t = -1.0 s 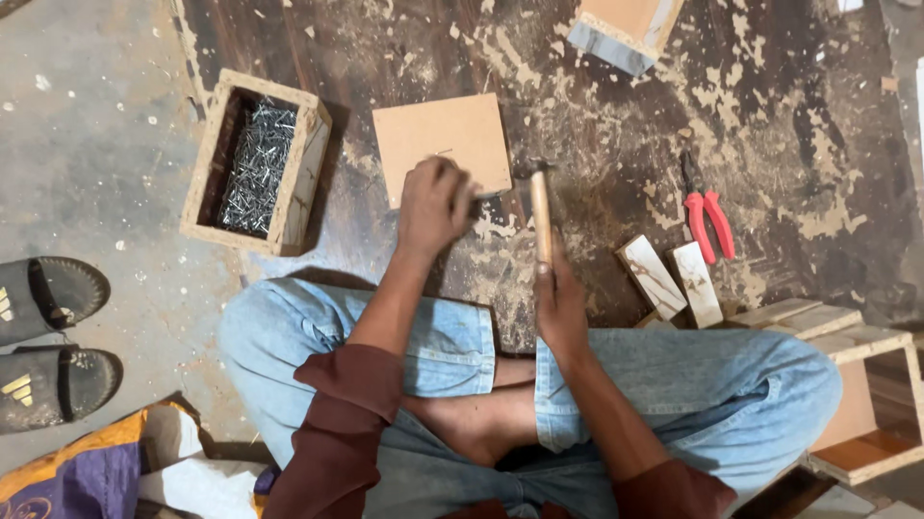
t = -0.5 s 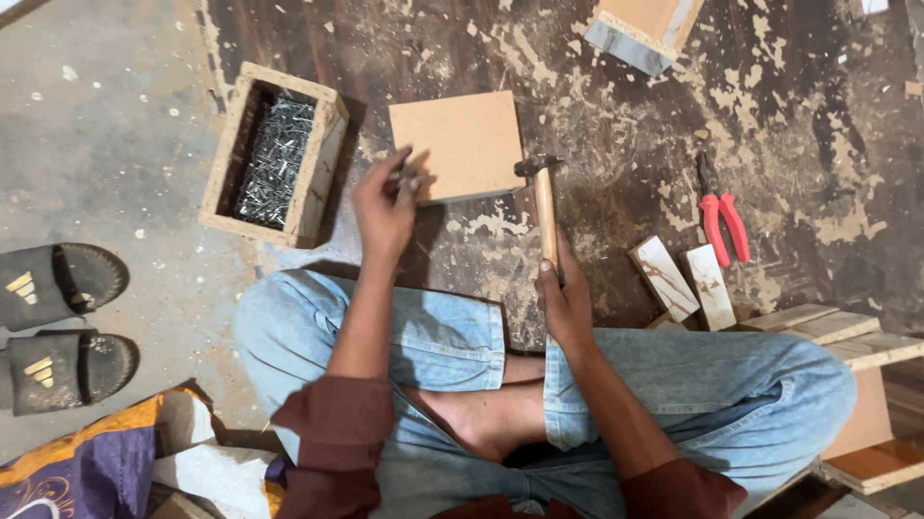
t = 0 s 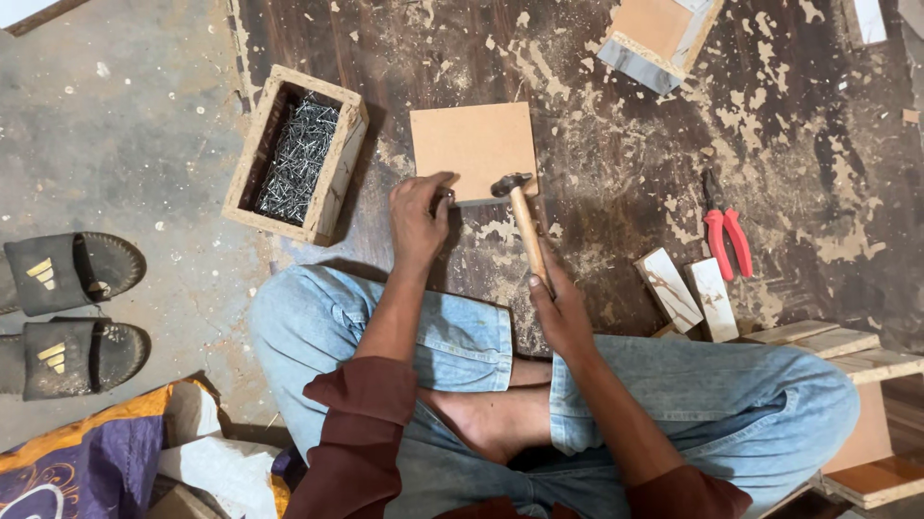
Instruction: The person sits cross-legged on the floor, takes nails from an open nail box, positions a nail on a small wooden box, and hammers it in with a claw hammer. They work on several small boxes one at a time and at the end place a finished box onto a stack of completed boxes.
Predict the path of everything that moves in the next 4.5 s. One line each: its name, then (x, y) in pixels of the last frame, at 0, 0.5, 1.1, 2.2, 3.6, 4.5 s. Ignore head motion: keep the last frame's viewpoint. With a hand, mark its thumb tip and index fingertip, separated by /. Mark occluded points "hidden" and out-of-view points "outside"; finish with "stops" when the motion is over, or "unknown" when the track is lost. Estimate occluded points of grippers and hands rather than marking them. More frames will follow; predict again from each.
claw hammer with wooden handle: (527, 232) (486, 232) (488, 233) (601, 199) stops
small wooden box with tan panel: (474, 150) (474, 150) (474, 150) (476, 152) outside (875, 474)
left hand: (449, 196)/(452, 172) (451, 202)/(447, 160) (438, 198)/(436, 176) (435, 182)/(419, 160) (458, 279)/(490, 236) (698, 124)/(698, 80)
right hand: (535, 282)/(544, 242) (504, 276)/(508, 233) (510, 290)/(517, 250) (524, 172)/(531, 180) outside outside

